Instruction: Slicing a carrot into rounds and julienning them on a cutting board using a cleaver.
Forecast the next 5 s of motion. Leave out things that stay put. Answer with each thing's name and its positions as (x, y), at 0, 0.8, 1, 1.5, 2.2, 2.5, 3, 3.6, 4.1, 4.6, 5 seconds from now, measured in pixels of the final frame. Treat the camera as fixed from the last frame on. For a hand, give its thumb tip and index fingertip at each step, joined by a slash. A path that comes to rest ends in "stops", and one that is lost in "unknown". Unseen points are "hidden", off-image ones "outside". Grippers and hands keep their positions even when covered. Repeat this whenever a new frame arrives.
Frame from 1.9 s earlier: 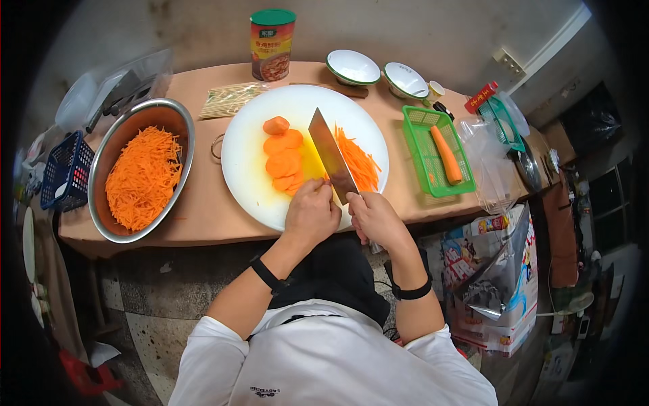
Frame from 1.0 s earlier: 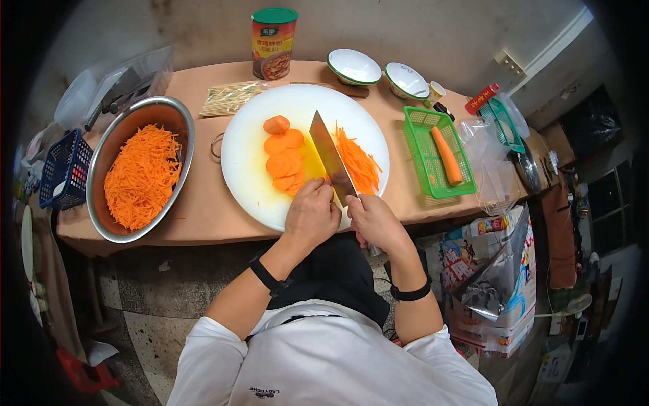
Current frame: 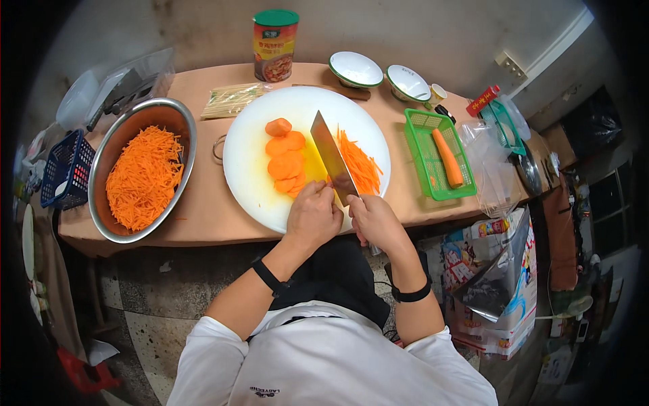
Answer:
steel cleaver: (334, 161) (331, 159) (329, 146) (333, 160) (335, 161) (333, 160) (335, 158) (328, 154) (341, 149) (335, 162) (334, 161)
right hand: (350, 196)/(355, 219) (343, 195)/(351, 217) (342, 182)/(346, 206) (349, 194)/(352, 218) (347, 198)/(351, 219) (348, 195)/(354, 221) (347, 189)/(352, 213) (336, 184)/(339, 210) (348, 181)/(347, 200) (346, 198)/(348, 219) (347, 197)/(348, 223)

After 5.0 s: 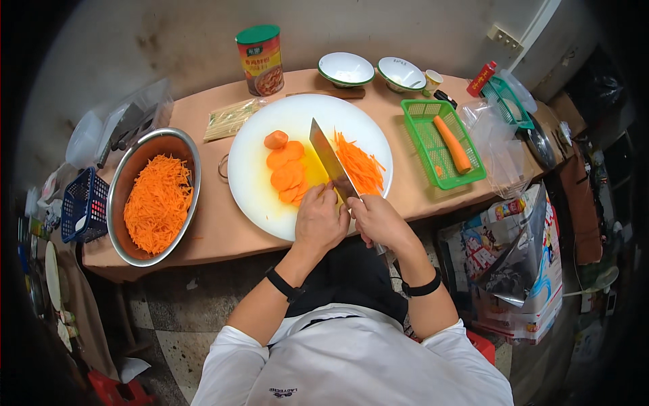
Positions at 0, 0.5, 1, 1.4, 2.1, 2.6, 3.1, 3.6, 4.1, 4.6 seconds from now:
steel cleaver: (334, 165) (331, 163) (344, 152) (348, 200) (346, 180) (347, 175) (346, 188) (339, 169) (324, 154) (340, 181)
small cut carrot slice: (332, 183) (331, 183) (346, 188) hidden hidden hidden hidden hidden hidden hidden
stack of round carrot slices: (287, 176) (287, 176) (287, 176) (287, 176) (295, 181) (333, 189) stops
left hand: (342, 205)/(332, 184) (344, 205)/(333, 186) (339, 206)/(335, 188) (286, 193)/(270, 175) (298, 191)/(285, 167) (342, 209)/(341, 189) stops
right hand: (351, 199)/(356, 224) (348, 197)/(355, 222) (360, 185)/(361, 205) (371, 232)/(379, 249) (362, 213)/(371, 231) (363, 213)/(372, 226) (362, 227)/(369, 238) (357, 203)/(365, 223) (340, 186)/(352, 203) (360, 215)/(369, 232)

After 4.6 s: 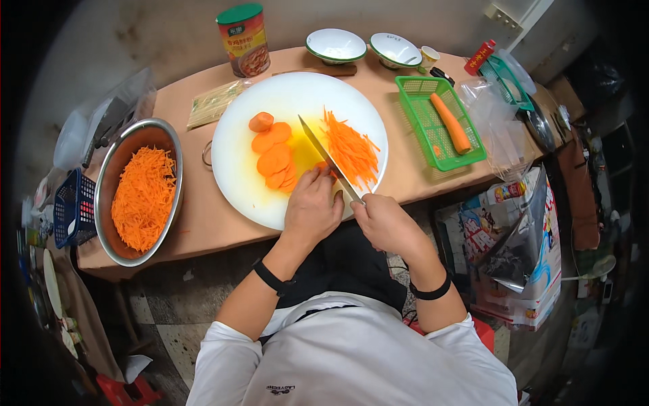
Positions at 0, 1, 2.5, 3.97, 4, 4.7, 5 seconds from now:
steel cleaver: (331, 163) (313, 146) (327, 159) (326, 156) (325, 156) (329, 144) (328, 160)
left hand: (338, 194)/(331, 174) (330, 186)/(327, 172) stops
right hand: (353, 200)/(364, 217) (337, 179)/(351, 193) (351, 199)/(362, 216) (351, 191)/(362, 209) (352, 193)/(362, 210) (349, 180)/(358, 200) (353, 199)/(364, 216)

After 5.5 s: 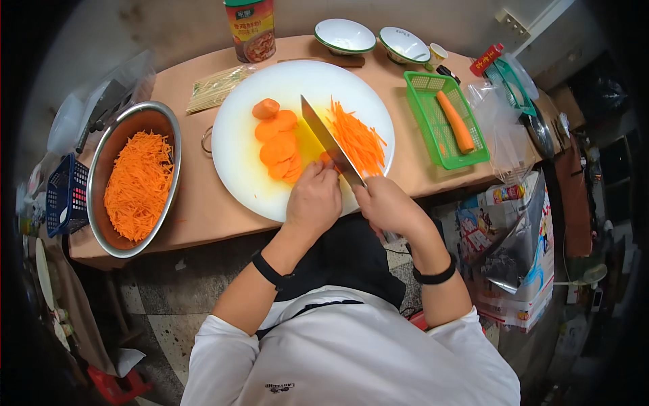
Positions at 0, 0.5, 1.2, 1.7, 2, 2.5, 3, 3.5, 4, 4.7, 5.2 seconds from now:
steel cleaver: (332, 146) (340, 137) (340, 153) (339, 130) (338, 154) (330, 122) (335, 143) (325, 133) (335, 141) (337, 129) (338, 151)
right hand: (354, 189)/(366, 210) (359, 177)/(369, 197) (362, 194)/(375, 216) (356, 169)/(364, 191) (360, 195)/(372, 215) (350, 156)/(355, 178) (357, 181)/(366, 198) (345, 174)/(356, 190) (356, 180)/(365, 200) (355, 168)/(362, 189) (357, 193)/(367, 211)

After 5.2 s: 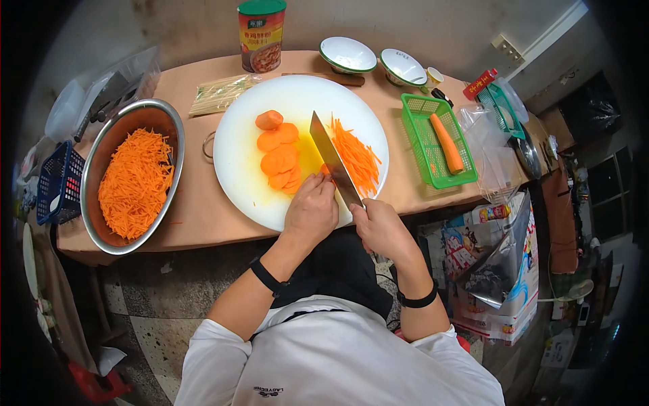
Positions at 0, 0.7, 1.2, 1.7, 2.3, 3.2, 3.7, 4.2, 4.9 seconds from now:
steel cleaver: (336, 165) (321, 143) (325, 146) (328, 155) (330, 137) (319, 143) (331, 160) (320, 149) (321, 152)
right hand: (352, 206)/(360, 225) (335, 182)/(345, 203) (343, 184)/(351, 206) (344, 193)/(354, 219) (344, 175)/(346, 193) (334, 182)/(342, 203) (349, 200)/(355, 218) (336, 188)/(347, 210) (340, 182)/(340, 217)

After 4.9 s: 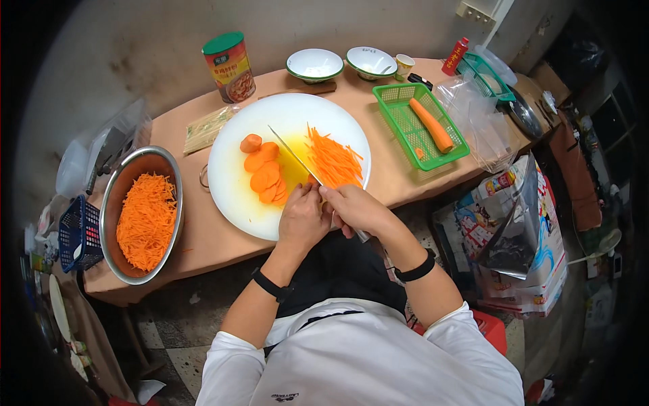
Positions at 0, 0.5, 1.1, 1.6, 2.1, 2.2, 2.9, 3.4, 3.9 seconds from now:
steel cleaver: (300, 161) (308, 167) (306, 157) (312, 172) (302, 151) (304, 155) (294, 153) (305, 163) (305, 166)
right hand: (323, 185)/(332, 218) (336, 194)/(347, 223) (336, 179)/(343, 209) (342, 195)/(351, 224) (332, 165)/(336, 196) (333, 173)/(339, 202) (320, 178)/(333, 205) (335, 179)/(344, 207) (334, 188)/(344, 217)

